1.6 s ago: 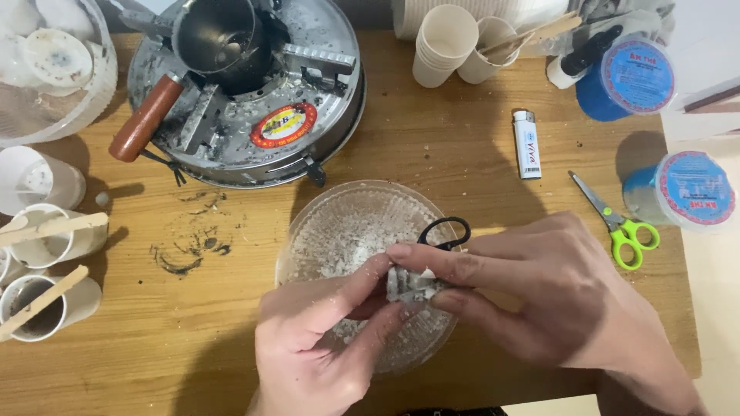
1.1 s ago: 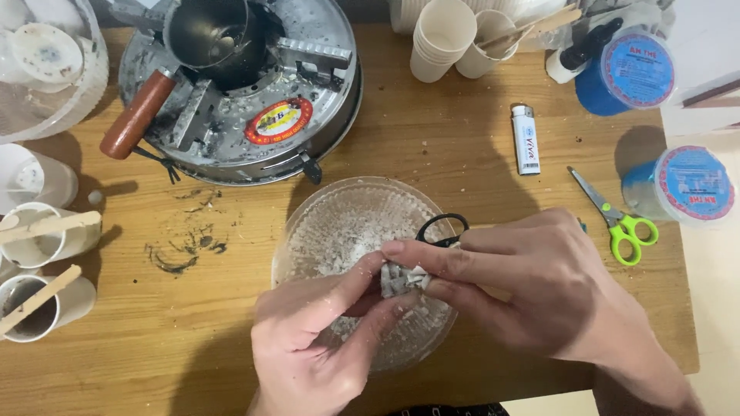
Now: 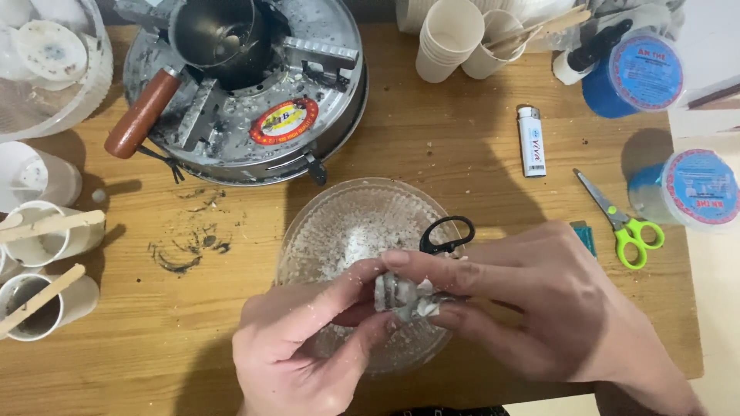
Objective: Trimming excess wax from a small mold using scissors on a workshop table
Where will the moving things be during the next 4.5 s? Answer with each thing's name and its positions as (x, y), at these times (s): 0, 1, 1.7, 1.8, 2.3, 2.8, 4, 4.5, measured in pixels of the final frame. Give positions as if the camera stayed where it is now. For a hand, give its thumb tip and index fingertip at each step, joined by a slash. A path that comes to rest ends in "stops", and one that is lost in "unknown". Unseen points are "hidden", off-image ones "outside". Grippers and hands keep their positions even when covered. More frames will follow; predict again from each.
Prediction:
wax-coated metal blade: (432, 300) (424, 275) (418, 295) (416, 292) (420, 285) (433, 294) (408, 294) (407, 289)
right hand: (431, 307)/(393, 255) (429, 292)/(388, 243) (427, 293)/(393, 248) (425, 289)/(392, 246) (431, 292)/(392, 246) (427, 299)/(391, 246) (419, 292)/(382, 256) (415, 287)/(380, 252)

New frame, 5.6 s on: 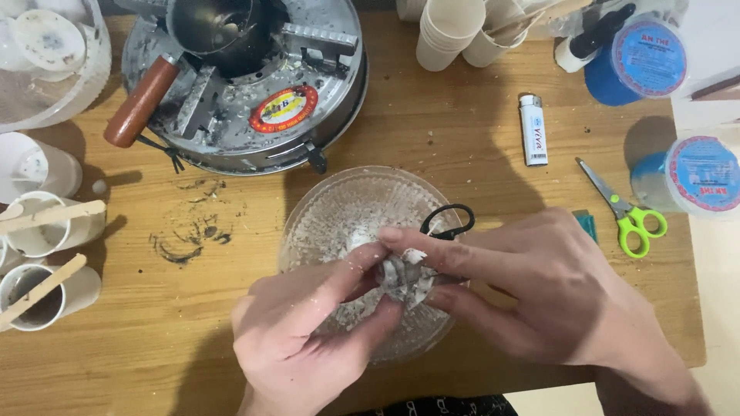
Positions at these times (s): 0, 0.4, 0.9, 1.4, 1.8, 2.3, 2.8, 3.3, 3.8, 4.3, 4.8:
wax-coated metal blade: (432, 281) (416, 271) (416, 259) (437, 277) (418, 274) (418, 273) (413, 270) (429, 279) (422, 275) (429, 269) (426, 275)
left hand: (396, 283)/(375, 258) (397, 279)/(377, 254) (404, 276)/(375, 247) (398, 279)/(380, 249) (398, 273)/(374, 248) (395, 277)/(372, 253) (394, 282)/(370, 254) (396, 278)/(363, 246) (394, 273)/(370, 249) stops
right hand: (428, 289)/(392, 234) (424, 274)/(390, 231) (432, 276)/(394, 227) (435, 287)/(397, 232) (424, 273)/(390, 231) (421, 270)/(391, 234) (420, 270)/(389, 238) (422, 292)/(389, 233) (418, 283)/(387, 231) stops

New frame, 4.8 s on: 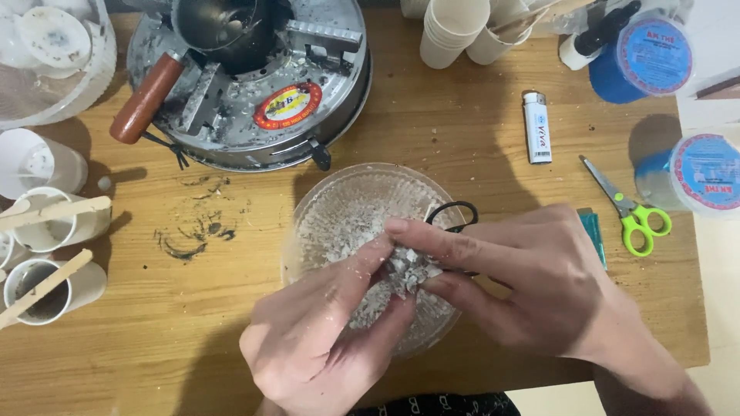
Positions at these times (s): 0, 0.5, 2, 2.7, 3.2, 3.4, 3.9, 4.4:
wax-coated metal blade: (430, 270) (421, 262) (416, 260) (426, 272) (413, 265) (415, 260) (430, 272) (415, 266)
left hand: (407, 272)/(379, 247) (402, 265)/(367, 242) (401, 258)/(366, 245) (403, 268)/(369, 246) (402, 266)/(368, 247) (405, 270)/(369, 249) (398, 273)/(367, 253) (408, 275)/(374, 258)
right hand: (427, 275)/(399, 227) (415, 275)/(394, 218) (418, 269)/(393, 218) (422, 282)/(390, 228) (411, 271)/(385, 231) (418, 272)/(385, 230) (421, 288)/(391, 228) (420, 280)/(391, 235)

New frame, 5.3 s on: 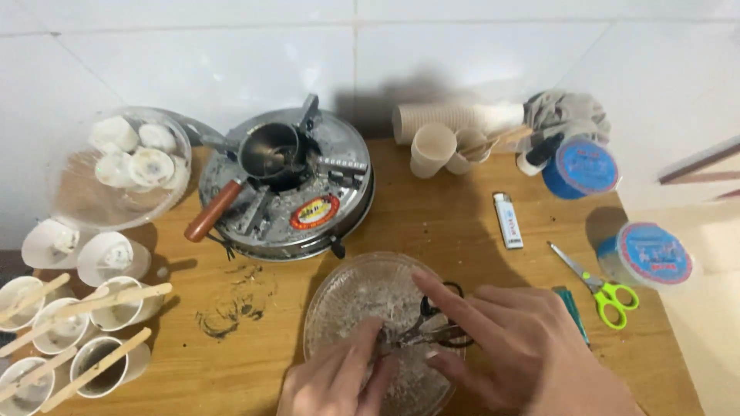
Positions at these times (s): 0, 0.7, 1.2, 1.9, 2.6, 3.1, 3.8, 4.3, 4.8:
small grey wax candle with wick: (383, 342) (372, 341) (371, 340) (370, 341) (385, 353) (387, 320) (423, 310) (449, 339) (457, 334)
wax-coated metal blade: (430, 335) (428, 338) (462, 329) (451, 328) (446, 292) (463, 334) (451, 338) (491, 371) (500, 353)
left hand: (386, 356)/(375, 323) (372, 354)/(363, 319) (375, 353)/(361, 317) (376, 358)/(359, 316) (401, 373)/(387, 316) (387, 336)/(387, 302) (400, 302)/(421, 300) (419, 341)/(414, 315) (401, 368)/(413, 360)
right hand: (428, 347)/(421, 276) (436, 326)/(437, 268) (452, 325)/(460, 267) (418, 351)/(459, 274) (424, 332)/(430, 263) (447, 344)/(444, 300) (426, 345)/(441, 316) (437, 370)/(452, 314) (446, 356)/(460, 314)

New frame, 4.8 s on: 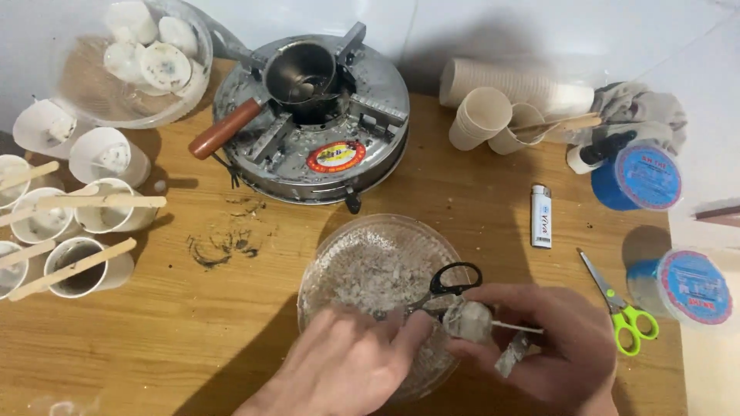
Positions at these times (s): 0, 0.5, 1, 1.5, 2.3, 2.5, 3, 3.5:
small grey wax candle with wick: (467, 320) (483, 315) (476, 310) (480, 307) (454, 311) (440, 314) (401, 301) (402, 313)
wax-coated metal blade: (512, 352) (528, 347) (517, 337) (519, 331) (471, 372) (453, 387) (480, 347) (412, 341)
left hand: (394, 341)/(409, 335) (433, 356)/(422, 322) (427, 394)/(455, 304) (417, 335)/(373, 363) (415, 281)/(443, 319) (420, 292)/(441, 304) (398, 242)/(380, 183) (426, 239)/(400, 171)
right hand: (449, 340)/(475, 300) (462, 334)/(486, 296) (457, 333)/(479, 293) (459, 329)/(483, 291) (439, 321)/(480, 293) (433, 320)/(463, 287) (462, 373)/(471, 311) (410, 351)/(412, 279)

